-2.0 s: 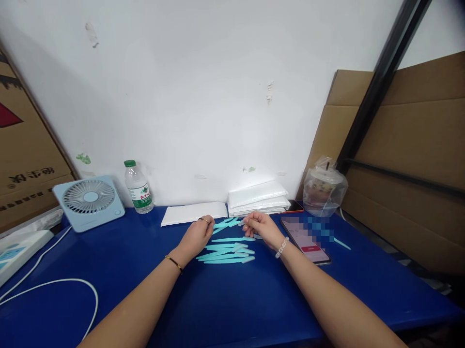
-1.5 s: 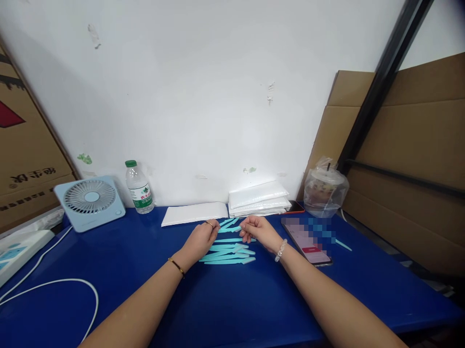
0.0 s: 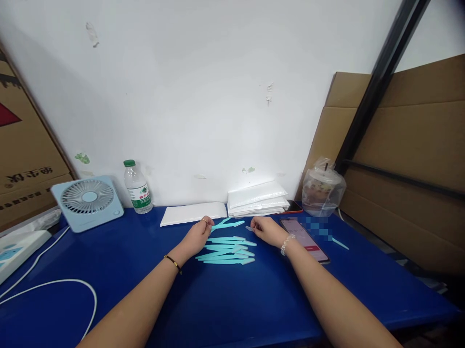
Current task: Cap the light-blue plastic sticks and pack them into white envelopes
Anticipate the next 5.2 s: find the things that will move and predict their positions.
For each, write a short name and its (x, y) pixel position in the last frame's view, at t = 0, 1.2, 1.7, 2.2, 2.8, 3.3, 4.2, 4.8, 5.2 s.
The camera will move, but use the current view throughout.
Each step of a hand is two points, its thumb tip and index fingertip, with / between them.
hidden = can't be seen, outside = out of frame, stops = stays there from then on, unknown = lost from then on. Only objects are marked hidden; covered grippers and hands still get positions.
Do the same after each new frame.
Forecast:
light-blue plastic stick: (229, 225) (229, 228) (227, 235) (222, 235) hidden hidden hidden hidden hidden
light-blue plastic stick: (221, 223) (221, 223) (221, 223) (219, 225) (219, 219) (209, 207) (213, 215) (216, 218) (220, 219)
left hand: (211, 225)/(213, 228) (211, 225)/(214, 228) (208, 231)/(208, 231) (205, 229)/(205, 232) (205, 222)/(205, 225) (199, 216)/(198, 217) (203, 219)/(202, 221) (204, 220)/(203, 222) (206, 222)/(205, 224)
right hand: (255, 230)/(253, 230) (247, 228)/(246, 229) (254, 233)/(246, 234) (238, 252)/(238, 250) (251, 225)/(248, 225) (252, 227)/(247, 223) (243, 224)/(240, 220) (245, 223)/(243, 223) (245, 225)/(245, 226)

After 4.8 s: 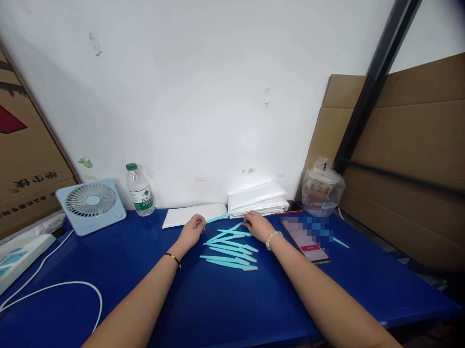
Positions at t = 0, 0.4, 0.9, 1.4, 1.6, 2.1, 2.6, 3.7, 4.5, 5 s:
white padded envelope: (194, 214) (194, 214) (194, 214) (194, 214) (194, 214) (194, 214) (194, 214) (194, 214) (215, 214) (216, 250)
bunch of light-blue plastic sticks: (230, 249) (230, 249) (230, 249) (230, 249) (230, 249) (236, 262) (244, 288) (268, 236) (256, 199) (253, 201)
light-blue plastic stick: (217, 218) (221, 220) (222, 223) (223, 226) (225, 229) hidden hidden hidden hidden hidden
left hand: (206, 221)/(204, 224) (207, 223)/(207, 225) (207, 225)/(208, 226) (210, 226)/(211, 227) (214, 228)/(214, 224) (233, 271)/(234, 254) (240, 305)/(242, 292) (243, 269)/(237, 248) (208, 213)/(207, 219) (224, 238)/(241, 231)
right hand: (246, 223)/(244, 224) (246, 226)/(246, 227) (241, 224)/(241, 223) (238, 226)/(238, 227) (238, 227)/(236, 223) (241, 278)/(233, 253) (254, 300)/(247, 287) (256, 231)/(259, 242) (245, 205)/(244, 190) (240, 218)/(242, 214)

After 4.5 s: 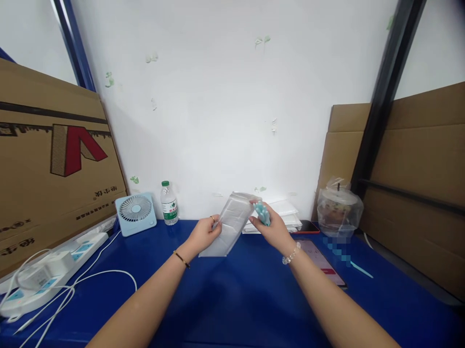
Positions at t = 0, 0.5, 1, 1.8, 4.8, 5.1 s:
white padded envelope: (229, 226) (227, 259) (229, 257) (232, 264) hidden hidden
bunch of light-blue plastic sticks: (262, 214) (258, 215) (249, 195) hidden hidden hidden
white padded envelope: hidden hidden hidden hidden (251, 205) (262, 209)
left hand: (221, 223)/(221, 229) (233, 243)/(248, 241) (227, 251)/(245, 236) (227, 233)/(234, 234) (250, 246)/(252, 255) (244, 241)/(249, 244)
right hand: (252, 218)/(252, 205) (246, 227)/(249, 225) (236, 190)/(230, 199) (238, 206)/(237, 208) (228, 240)/(218, 241) (288, 215)/(276, 205)

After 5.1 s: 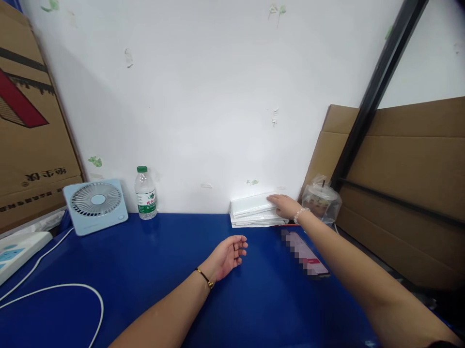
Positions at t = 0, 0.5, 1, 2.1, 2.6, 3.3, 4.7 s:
white padded envelope: (256, 202) (251, 203) (238, 243) (182, 235) (165, 252) (169, 248) (169, 248)
bunch of light-blue plastic sticks: hidden hidden hidden (259, 266) (271, 270) (264, 266) (264, 266)
left hand: (241, 237)/(246, 240) (237, 230)/(240, 229) (227, 218)/(214, 205) (216, 247)/(216, 209) (226, 255)/(225, 230) (235, 242)/(234, 244) (249, 250)/(248, 251)
right hand: (280, 209)/(267, 198) (268, 204)/(263, 201) (262, 277)/(255, 232) (258, 273)/(247, 251) (266, 252)/(257, 242) (256, 243)/(256, 243) (260, 252)/(263, 249)

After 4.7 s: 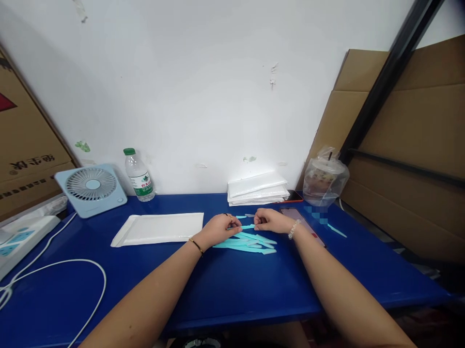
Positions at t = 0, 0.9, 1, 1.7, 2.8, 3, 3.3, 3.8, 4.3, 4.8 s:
light-blue plastic stick: hidden hidden hidden hidden hidden (248, 236) (242, 224) hidden hidden hidden
light-blue plastic stick: hidden hidden hidden hidden hidden hidden hidden (237, 240) (240, 225) hidden
left hand: (241, 228)/(241, 228) (241, 238)/(238, 236) (241, 237)/(237, 236) (226, 219)/(224, 219) (237, 235)/(236, 231) (235, 235)/(230, 235) (229, 224)/(225, 226) (231, 241)/(226, 240) (232, 224)/(228, 226) (237, 246)/(233, 244)
right hand: (253, 229)/(257, 227) (262, 240)/(265, 239) (261, 237)/(264, 237) (257, 220)/(260, 218) (256, 220)/(258, 222) (259, 224)/(261, 226) (258, 227)/(260, 229) (256, 221)/(256, 223) (249, 224)/(250, 225) (255, 217)/(254, 219)

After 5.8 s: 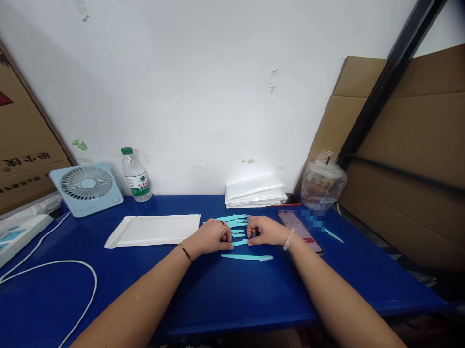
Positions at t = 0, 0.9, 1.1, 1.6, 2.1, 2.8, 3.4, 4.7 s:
light-blue plastic stick: (247, 257) (248, 248) (238, 232) (225, 201) (229, 212) (236, 225) (232, 250) (232, 250)
left hand: (235, 250)/(229, 246) (237, 246)/(233, 247) (230, 233)/(227, 236) (216, 208)/(219, 212) (218, 210)/(217, 217) (229, 229)/(227, 234) (221, 234)/(219, 235) (224, 235)/(221, 233)
right hand: (249, 247)/(250, 240) (257, 242)/(257, 238) (250, 236)/(253, 238) (262, 206)/(257, 204) (253, 207)/(249, 208) (247, 222)/(247, 224) (259, 239)/(256, 238) (252, 230)/(252, 228)

